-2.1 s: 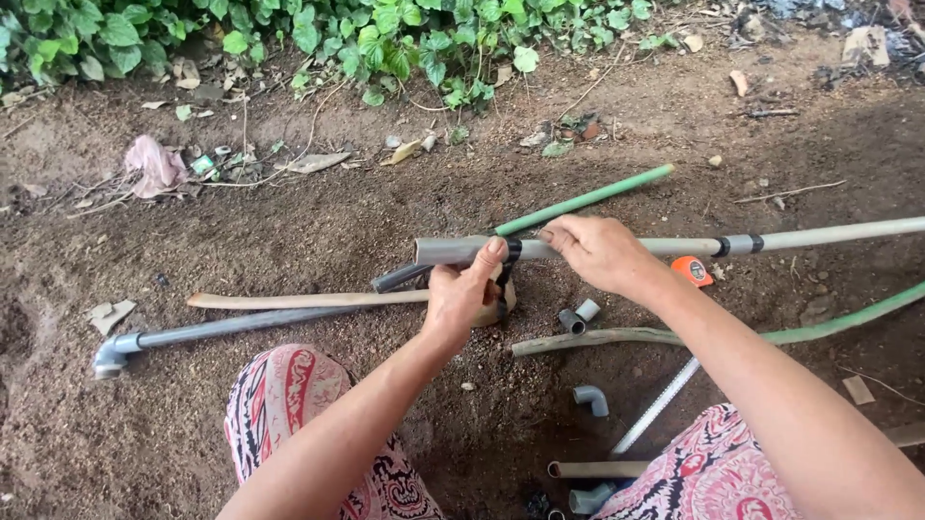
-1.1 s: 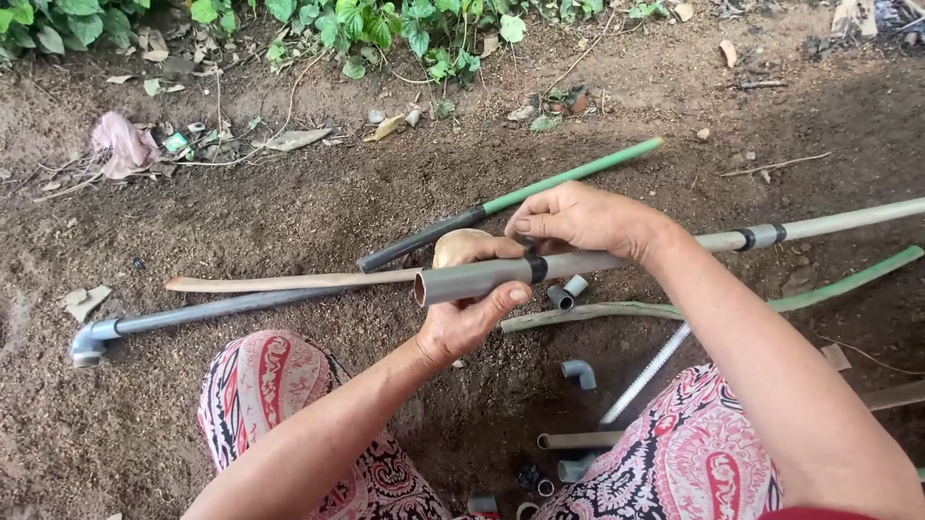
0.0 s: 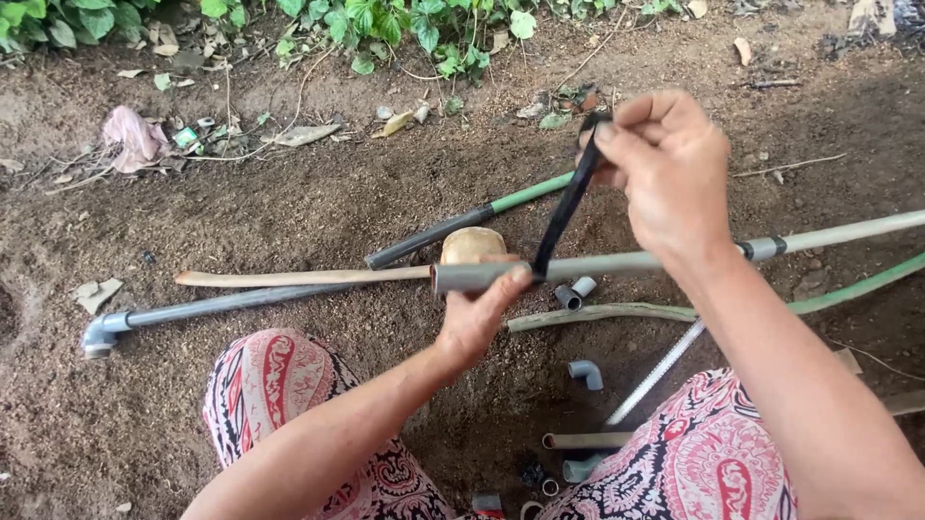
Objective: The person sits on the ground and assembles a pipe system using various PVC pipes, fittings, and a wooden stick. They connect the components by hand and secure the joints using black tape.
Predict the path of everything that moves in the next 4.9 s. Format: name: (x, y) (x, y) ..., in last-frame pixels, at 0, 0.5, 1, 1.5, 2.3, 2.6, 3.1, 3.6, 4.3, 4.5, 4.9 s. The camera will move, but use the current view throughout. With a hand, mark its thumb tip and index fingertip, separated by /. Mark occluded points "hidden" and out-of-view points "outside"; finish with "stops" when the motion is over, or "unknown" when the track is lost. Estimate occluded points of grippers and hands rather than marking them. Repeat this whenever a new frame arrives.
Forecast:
left hand: (466, 273)/(492, 254) (507, 213)/(498, 218) (502, 200)/(498, 212) (496, 196)/(497, 199) (512, 201)/(496, 205) (516, 206)/(501, 204) (499, 188)/(487, 200) (503, 191)/(495, 198) (442, 204)/(428, 199) (429, 206)/(417, 204) (448, 215)/(442, 220)
right hand: (602, 136)/(613, 117) (521, 350)/(519, 348) (501, 377)/(486, 360) (502, 465)/(509, 466) (500, 283)/(496, 283) (504, 299)/(511, 311) (508, 327)/(500, 314) (540, 253)/(539, 230) (536, 254)/(528, 241) (526, 244)/(522, 243) (512, 247)/(510, 224)

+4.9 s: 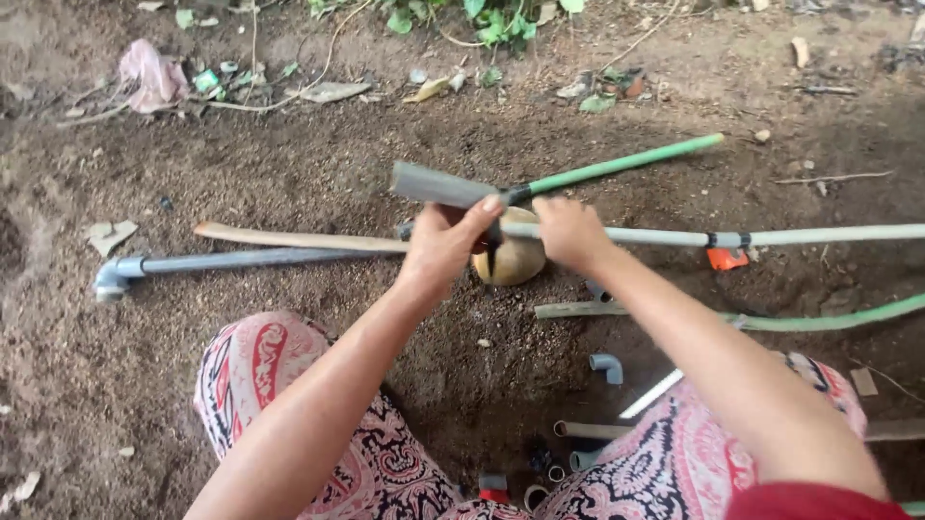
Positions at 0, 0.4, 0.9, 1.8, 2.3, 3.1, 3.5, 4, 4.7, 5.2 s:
left hand: (494, 196)/(482, 199) (539, 224)/(525, 240) (574, 310)/(570, 279) (553, 327)/(557, 325) (552, 325)/(555, 319) (557, 312)/(559, 300) (554, 304)/(553, 297) (547, 299)/(551, 298) (548, 296)/(548, 298) (553, 303)/(549, 308)
right hand: (540, 232)/(540, 208) (543, 266)/(553, 211) (578, 304)/(587, 259) (772, 241)/(760, 221) outside (565, 283)/(558, 264) (622, 251)/(616, 236) (644, 230)/(641, 213) (654, 235)/(641, 220) (683, 200)/(669, 198)

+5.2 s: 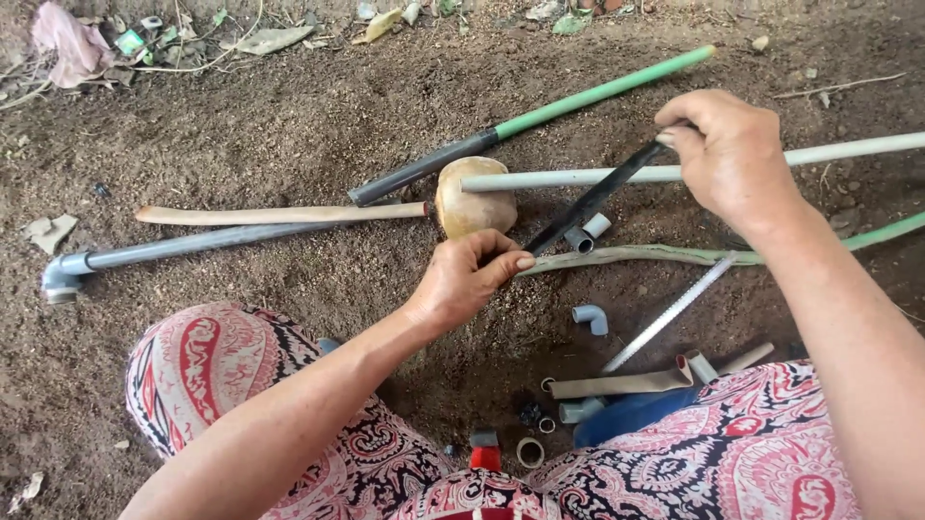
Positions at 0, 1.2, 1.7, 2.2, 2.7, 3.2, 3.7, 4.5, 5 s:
left hand: (526, 261)/(523, 267) (509, 269)/(502, 279) (491, 240)/(496, 261) (446, 303)/(444, 298) (522, 284)/(521, 243) (488, 253)/(490, 249) (306, 116)/(307, 115) (288, 125)/(288, 113) (366, 124)/(368, 113)
right hand: (676, 124)/(659, 123) (737, 110)/(726, 107) (746, 105)/(749, 90) (727, 142)/(719, 134) (543, 267)/(532, 261) (589, 200)/(581, 202) (446, 240)/(441, 228) (451, 197)/(463, 177) (601, 190)/(614, 184)

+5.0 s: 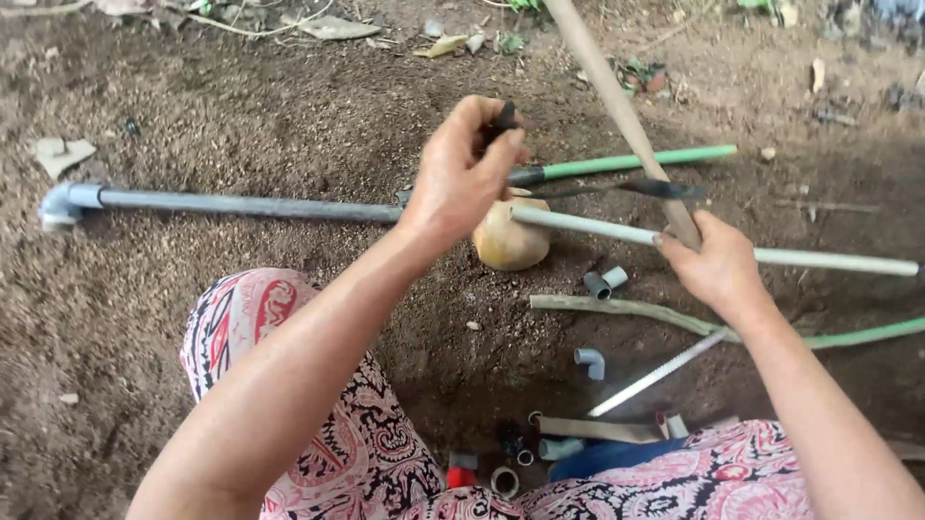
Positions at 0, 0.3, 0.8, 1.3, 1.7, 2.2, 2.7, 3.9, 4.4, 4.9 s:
left hand: (514, 142)/(515, 133) (512, 168)/(510, 174) (451, 166)/(445, 165) (424, 179)/(418, 180) (573, 266)/(579, 230) (586, 277)/(594, 219) (595, 260)/(595, 228) (499, 214)/(485, 203) (514, 201)/(503, 189) (510, 222)/(504, 198)
right hand: (660, 248)/(670, 246) (667, 242)/(684, 243) (666, 256)/(685, 254) (641, 258)/(663, 245) (592, 266)/(595, 231) (634, 256)/(646, 211) (623, 248)/(634, 234) (563, 249)/(560, 215) (594, 223)/(582, 205) (617, 221)/(603, 195)

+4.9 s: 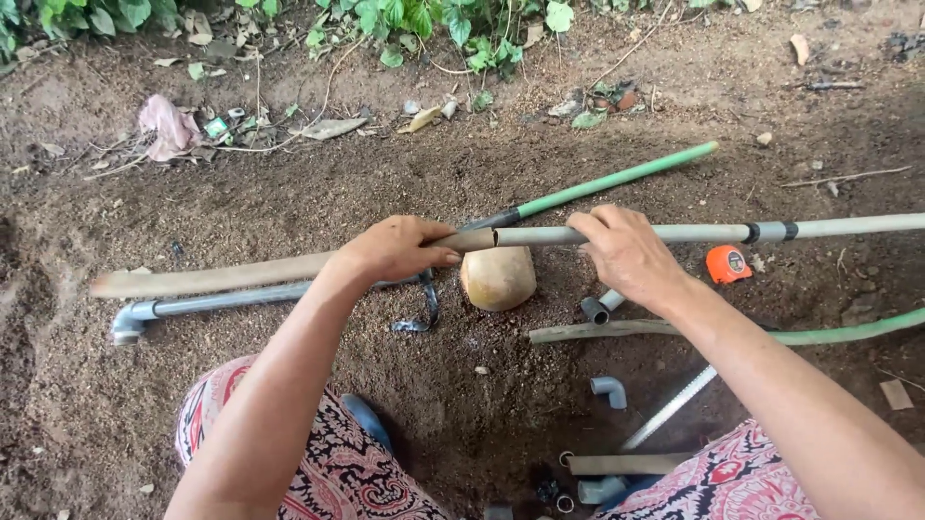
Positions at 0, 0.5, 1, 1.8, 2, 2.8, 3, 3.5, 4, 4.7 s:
left hand: (458, 266)/(459, 245) (468, 252)/(459, 228) (473, 255)/(462, 230) (483, 265)/(476, 235) (486, 266)/(477, 238) (504, 269)/(491, 248) (503, 271)/(487, 254) (510, 272)/(500, 250) (508, 276)/(501, 255) (539, 292)/(520, 283)
right hand: (589, 239)/(568, 218) (590, 231)/(557, 214) (591, 233)/(546, 208) (559, 253)/(549, 251) (558, 252)/(553, 250) (577, 250)/(553, 244) (573, 256)/(558, 253) (578, 258)/(569, 252) (581, 265)/(564, 252) (561, 278)/(547, 281)

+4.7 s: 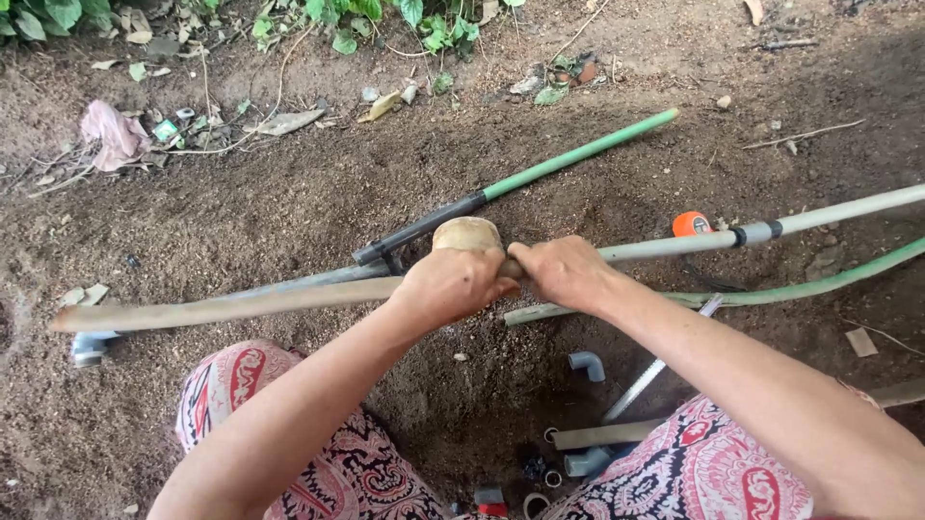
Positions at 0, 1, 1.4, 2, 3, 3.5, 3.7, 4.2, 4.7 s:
left hand: (507, 280)/(488, 273) (495, 287)/(492, 263) (496, 282)/(492, 259) (489, 294)/(482, 263) (495, 269)/(481, 252) (562, 251)/(547, 232) (558, 240)/(548, 222) (494, 226)/(492, 219) (367, 259)/(364, 234)
right hand: (528, 265)/(515, 268) (564, 267)/(554, 257) (587, 270)/(574, 250) (580, 267)/(574, 254) (581, 263)/(577, 228) (596, 281)/(591, 252) (608, 293)/(604, 264) (651, 293)/(649, 264) (650, 298)/(648, 270)

